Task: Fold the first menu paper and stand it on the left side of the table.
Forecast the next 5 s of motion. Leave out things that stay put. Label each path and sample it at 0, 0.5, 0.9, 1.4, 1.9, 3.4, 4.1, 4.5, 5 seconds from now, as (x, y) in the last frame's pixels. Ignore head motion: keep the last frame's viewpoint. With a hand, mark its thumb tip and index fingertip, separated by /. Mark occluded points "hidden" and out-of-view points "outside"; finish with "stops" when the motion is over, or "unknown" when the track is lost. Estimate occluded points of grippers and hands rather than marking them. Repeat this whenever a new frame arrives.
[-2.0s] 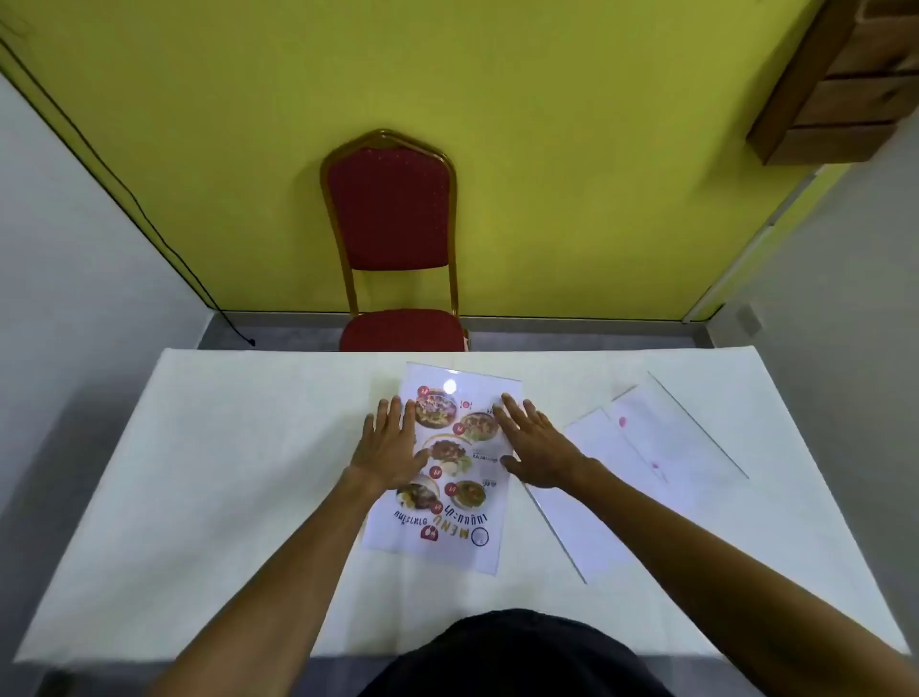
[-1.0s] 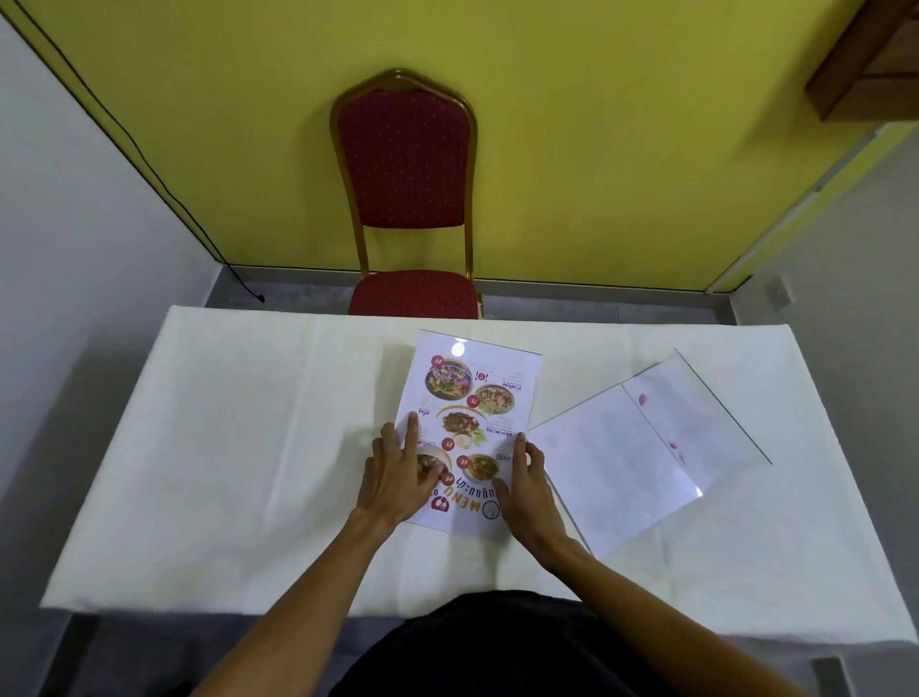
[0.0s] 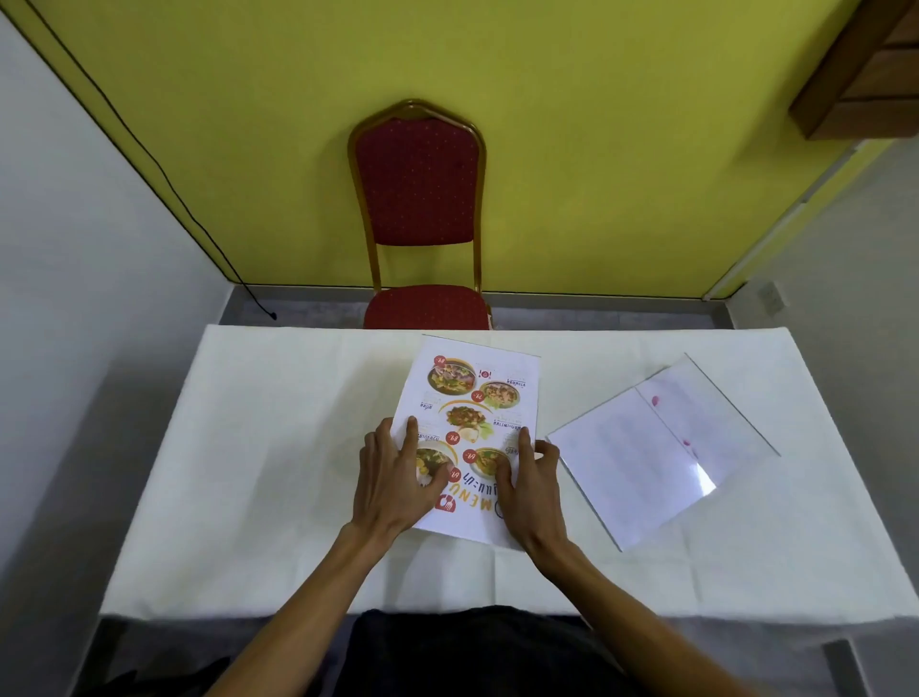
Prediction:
Thai food menu in clear acrylic stand: (465, 430) (429, 435) (410, 420) (431, 410) (440, 387) (446, 348) (438, 371) (433, 369) (436, 361)
left hand: (449, 467)/(412, 432) (405, 439)/(387, 397) (391, 401)/(380, 373) (419, 383)/(418, 360) (433, 368)/(430, 327) (473, 407)/(429, 358) (383, 324)/(409, 298) (395, 360)/(331, 309) (420, 400)/(370, 346)
right hand: (501, 455)/(524, 426) (459, 459)/(483, 445) (424, 449)/(450, 451) (479, 414)/(455, 441) (445, 408)/(450, 381) (433, 303)/(420, 300) (492, 288)/(495, 306) (492, 359)/(488, 351) (479, 395)/(489, 366)

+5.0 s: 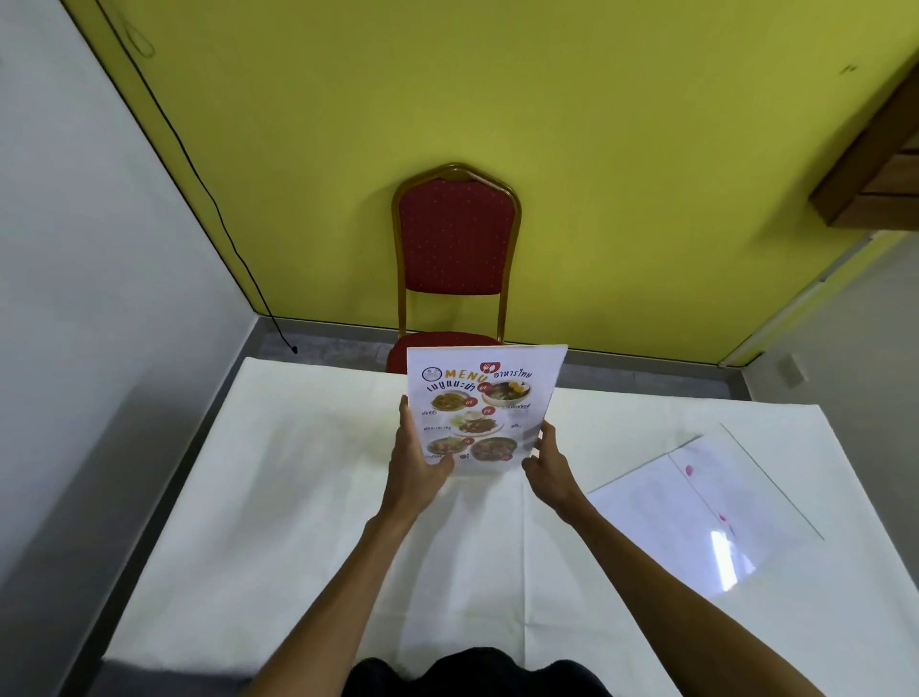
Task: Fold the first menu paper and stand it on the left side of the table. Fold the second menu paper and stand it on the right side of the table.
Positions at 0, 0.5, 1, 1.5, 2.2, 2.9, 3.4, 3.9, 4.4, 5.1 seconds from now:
Thai food menu in clear acrylic stand: (478, 414) (452, 403) stops
Chinese food menu in clear acrylic stand: (692, 523) (692, 523) (692, 523) (692, 523) (692, 523) (692, 523) (692, 523) (692, 521) (678, 527) (666, 531)
left hand: (462, 453)/(416, 395) (426, 437)/(402, 375) (421, 446)/(399, 380) (402, 451)/(375, 405) (438, 498)/(413, 458) (627, 537)/(595, 485) (630, 534)/(621, 482) (634, 566)/(616, 500) (618, 579)/(611, 502) (615, 589)/(614, 519)
right hand: (520, 453)/(530, 423) (496, 445)/(506, 421) (500, 459)/(510, 421) (507, 450)/(538, 433) (531, 487)/(558, 467) (705, 544)/(712, 527) (683, 568)/(710, 558) (629, 568)/(672, 569) (619, 584)/(666, 563) (608, 596)/(654, 571)

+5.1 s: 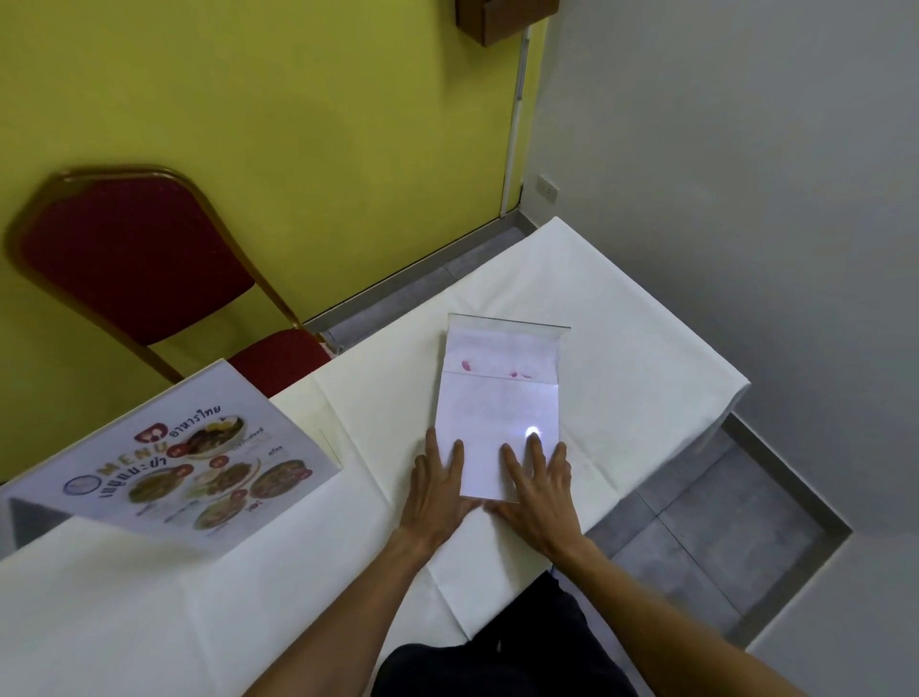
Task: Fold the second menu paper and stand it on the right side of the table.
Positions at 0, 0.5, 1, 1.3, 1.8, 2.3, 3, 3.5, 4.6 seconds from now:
Chinese food menu in clear acrylic stand: (498, 412) (501, 403) (526, 356) (529, 315) (512, 294) (499, 290) (419, 319) (416, 332) (424, 344)
left hand: (486, 494)/(454, 436) (472, 487)/(462, 449) (471, 382)/(496, 353) (491, 307)/(468, 265) (505, 326)/(443, 286) (495, 353)/(453, 324) (432, 394)/(387, 367) (438, 410)/(375, 388) (437, 489)/(379, 478)
right hand: (485, 503)/(510, 449) (505, 486)/(512, 451) (562, 356)/(570, 345) (558, 286)/(574, 260) (548, 287)/(566, 270) (554, 350)/(554, 298) (487, 361)/(481, 317) (490, 374)/(476, 329) (472, 430)/(486, 407)

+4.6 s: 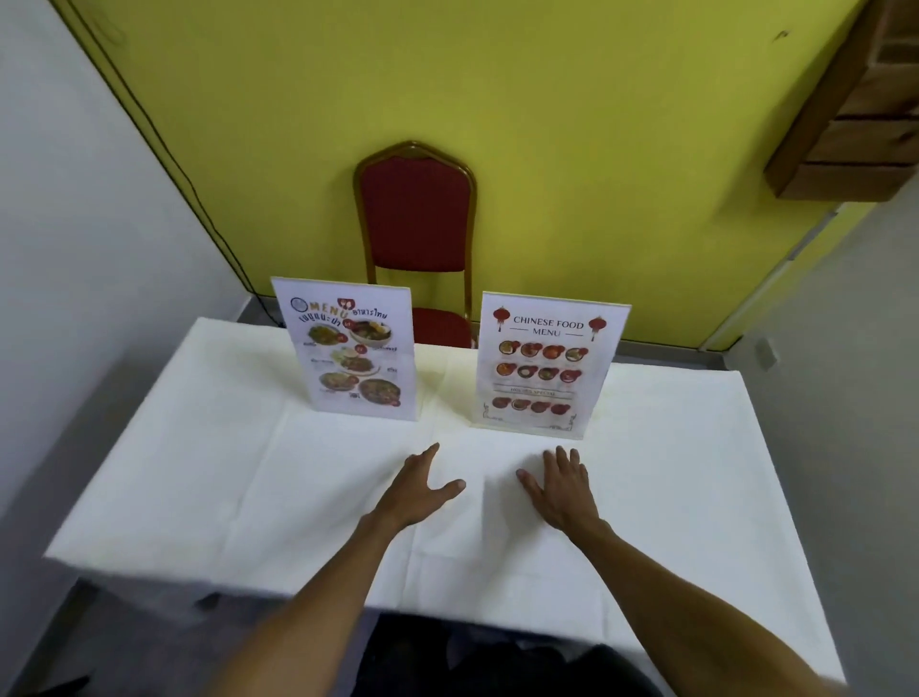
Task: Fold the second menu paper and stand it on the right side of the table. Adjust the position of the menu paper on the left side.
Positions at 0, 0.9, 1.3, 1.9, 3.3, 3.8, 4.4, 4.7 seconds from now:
Thai food menu in clear acrylic stand: (353, 355) (353, 355) (353, 352) (341, 342) (193, 297) stops
left hand: (463, 481)/(434, 443) (300, 425)/(286, 394) (321, 417)/(313, 381) (319, 402)/(312, 375) (197, 354)/(176, 336) (197, 358)/(174, 338) (205, 374)/(181, 354) (205, 375)/(179, 359)
right hand: (521, 465)/(547, 465) (389, 433)/(408, 398) (377, 418)/(404, 395) (372, 411)/(396, 384) (254, 353)/(267, 328) (258, 355)/(267, 323) (252, 362)/(272, 331) (254, 364)/(272, 331)

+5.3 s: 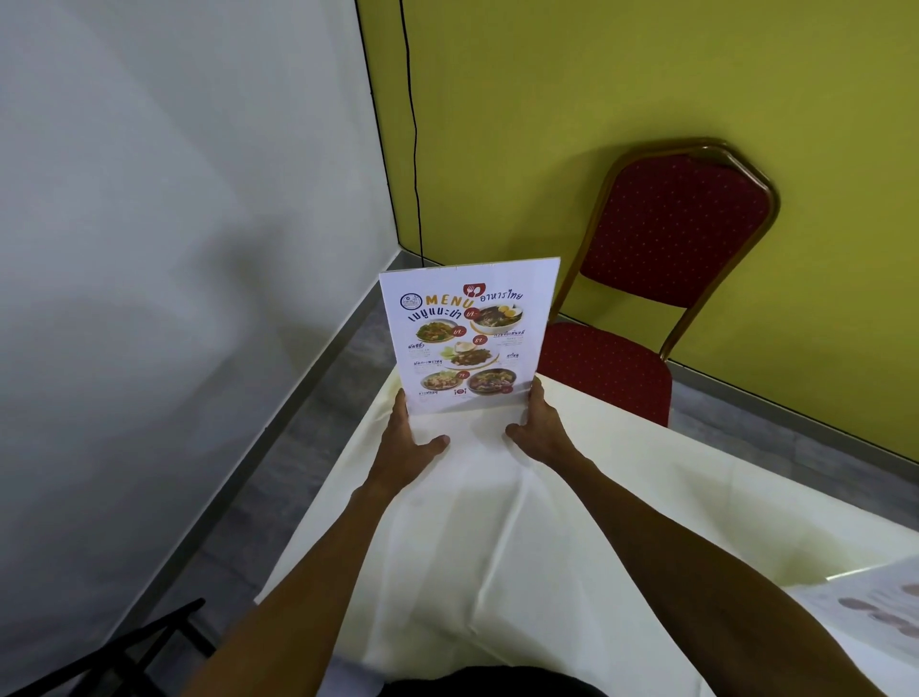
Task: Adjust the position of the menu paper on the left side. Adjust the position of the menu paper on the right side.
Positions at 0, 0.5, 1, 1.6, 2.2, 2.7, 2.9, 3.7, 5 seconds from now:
Chinese food menu in clear acrylic stand: (882, 612) (882, 612) (882, 612) (882, 612) (882, 612) (882, 612) (882, 612) outside outside
left hand: (453, 436)/(411, 392) (443, 436)/(398, 397) (466, 480)/(414, 430) (649, 637)/(577, 542) outside/(732, 627) outside/(785, 598) (862, 688)/(788, 577) outside/(841, 594) outside
right hand: (510, 429)/(531, 381) (510, 416)/(529, 396) (543, 453)/(569, 426) (701, 614)/(710, 560) outside outside outside outside outside

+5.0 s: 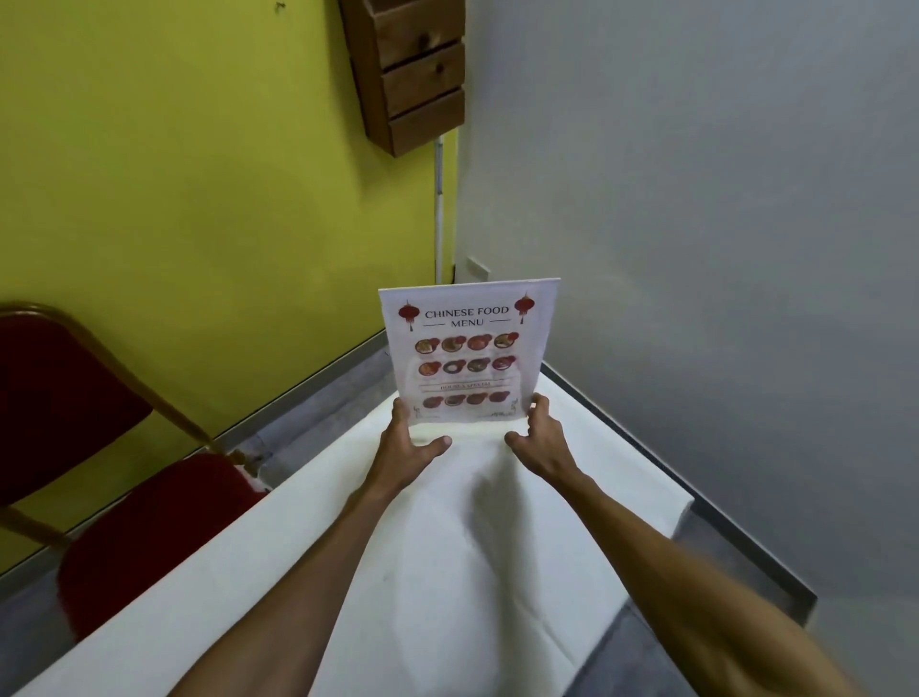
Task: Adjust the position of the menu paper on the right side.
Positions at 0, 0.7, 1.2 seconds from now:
Chinese food menu in clear acrylic stand: (467, 359) (479, 342) (480, 342)
left hand: (452, 440)/(421, 399) (463, 414)/(433, 373) (461, 417)/(419, 370)
right hand: (511, 436)/(522, 405) (516, 421)/(527, 389) (510, 425)/(527, 386)

